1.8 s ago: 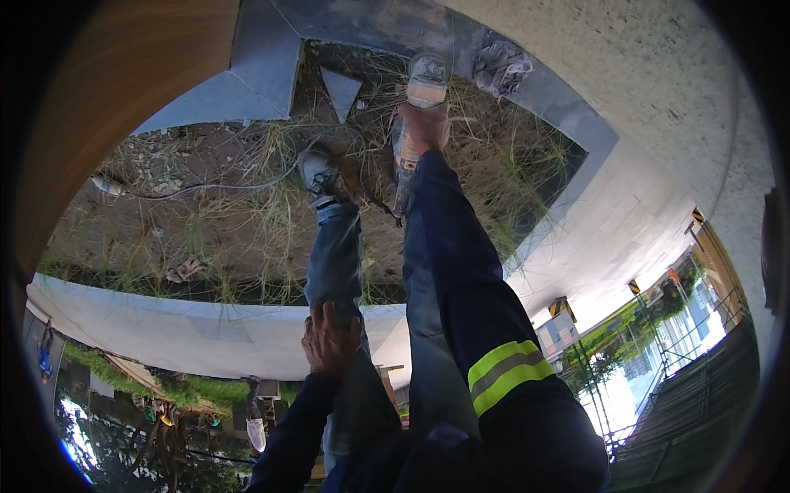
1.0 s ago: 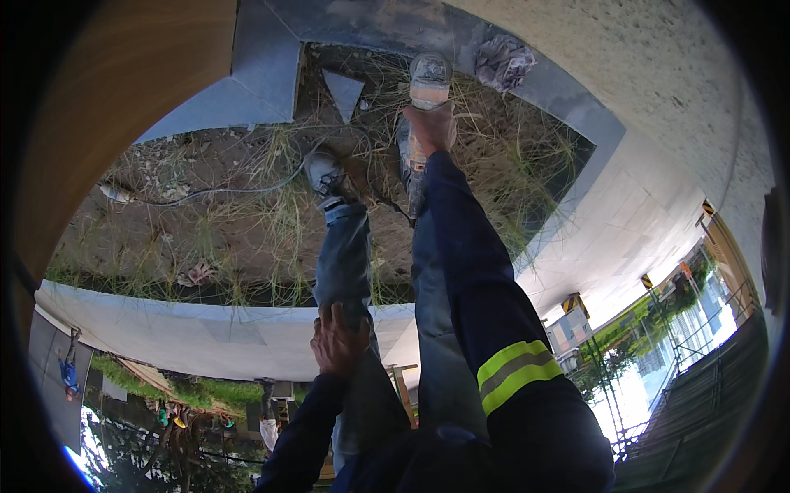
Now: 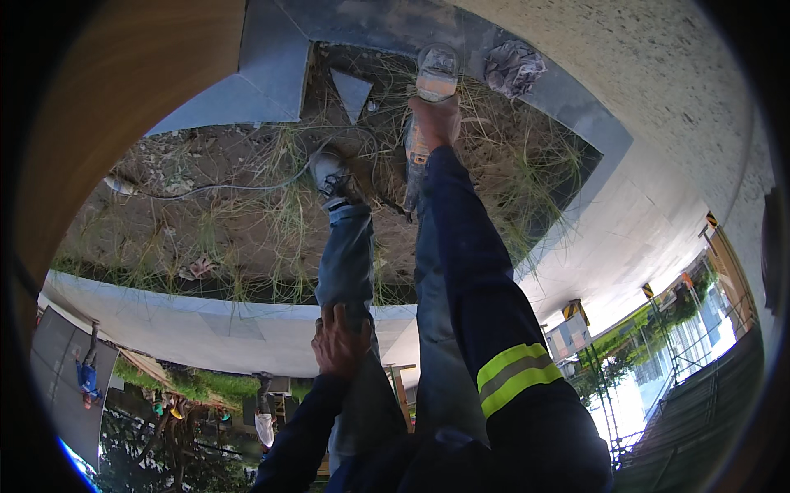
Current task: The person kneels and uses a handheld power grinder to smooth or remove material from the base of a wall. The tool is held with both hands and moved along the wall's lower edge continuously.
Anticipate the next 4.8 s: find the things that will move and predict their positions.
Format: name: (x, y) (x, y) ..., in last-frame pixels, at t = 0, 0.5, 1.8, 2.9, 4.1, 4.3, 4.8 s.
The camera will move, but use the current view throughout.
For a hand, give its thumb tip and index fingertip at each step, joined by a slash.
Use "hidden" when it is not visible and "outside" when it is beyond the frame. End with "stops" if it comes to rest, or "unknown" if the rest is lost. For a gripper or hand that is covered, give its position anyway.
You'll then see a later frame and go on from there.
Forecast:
dusty orange corded power grinder: (434, 91) (430, 90) (408, 80) (427, 67) (412, 82) (420, 88) (428, 84)
right hand: (412, 100)/(441, 94) (407, 100)/(437, 95) (385, 92)/(416, 85) (392, 73)/(416, 78) (385, 92)/(414, 85) (397, 95)/(425, 90) (403, 91)/(431, 88)

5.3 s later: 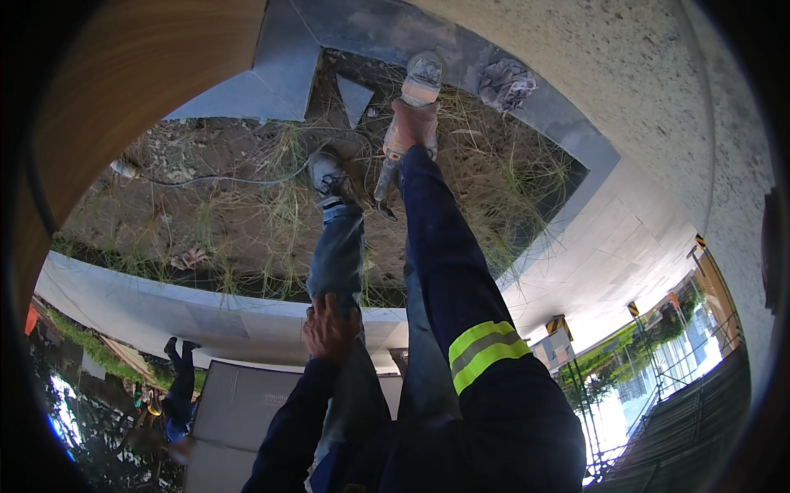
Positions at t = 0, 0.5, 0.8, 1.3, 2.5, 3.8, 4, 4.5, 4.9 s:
dusty orange corded power grinder: (418, 95) (410, 97) (421, 100) (416, 100) (374, 86) (378, 81) (360, 82) (372, 76) (383, 88)
right hand: (390, 103)/(418, 100) (387, 104)/(413, 102) (396, 105)/(422, 103) (391, 106)/(418, 107) (353, 96)/(383, 91) (353, 91)/(384, 87) (343, 92)/(374, 87) (349, 89)/(381, 82) (360, 96)/(389, 94)

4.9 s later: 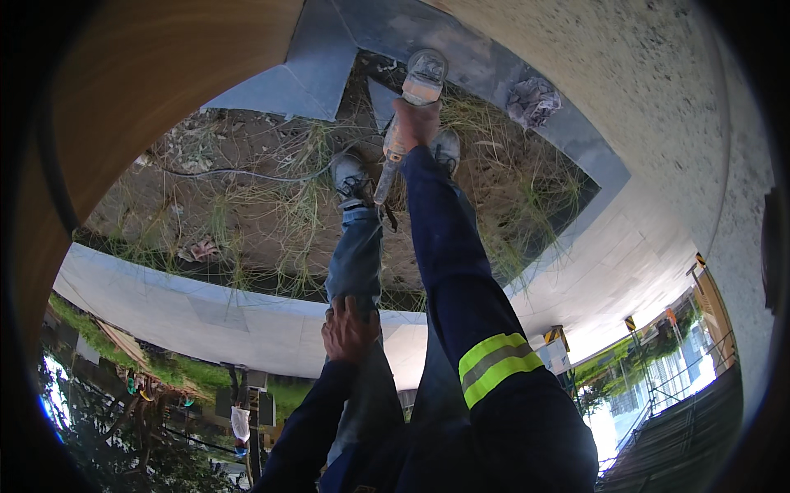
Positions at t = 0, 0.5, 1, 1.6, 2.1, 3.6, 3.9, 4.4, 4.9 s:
dusty orange corded power grinder: (420, 95) (417, 83) (425, 85) (401, 79) (409, 83) (468, 112) (441, 100) (470, 115) (470, 124)
right hand: (398, 101)/(425, 101) (393, 92)/(421, 90) (402, 90)/(429, 93) (381, 90)/(412, 87) (387, 92)/(418, 88) (446, 114)/(467, 114) (423, 107)/(445, 106) (450, 116)/(469, 118) (450, 126)/(470, 130)

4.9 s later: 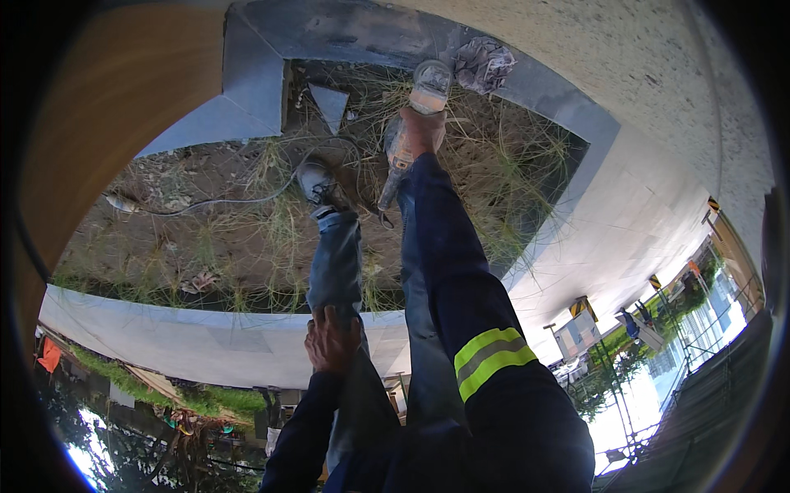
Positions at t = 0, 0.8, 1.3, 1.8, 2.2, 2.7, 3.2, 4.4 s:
dusty orange corded power grinder: (426, 104) (430, 101) (424, 106) (407, 98) (414, 95) (422, 98) (398, 99) (394, 92)
right hand: (403, 110)/(428, 110) (406, 107)/(430, 107) (400, 113)/(424, 112) (385, 108)/(410, 104) (388, 105)/(413, 100) (396, 106)/(421, 104) (377, 110)/(405, 103) (373, 104)/(399, 96)

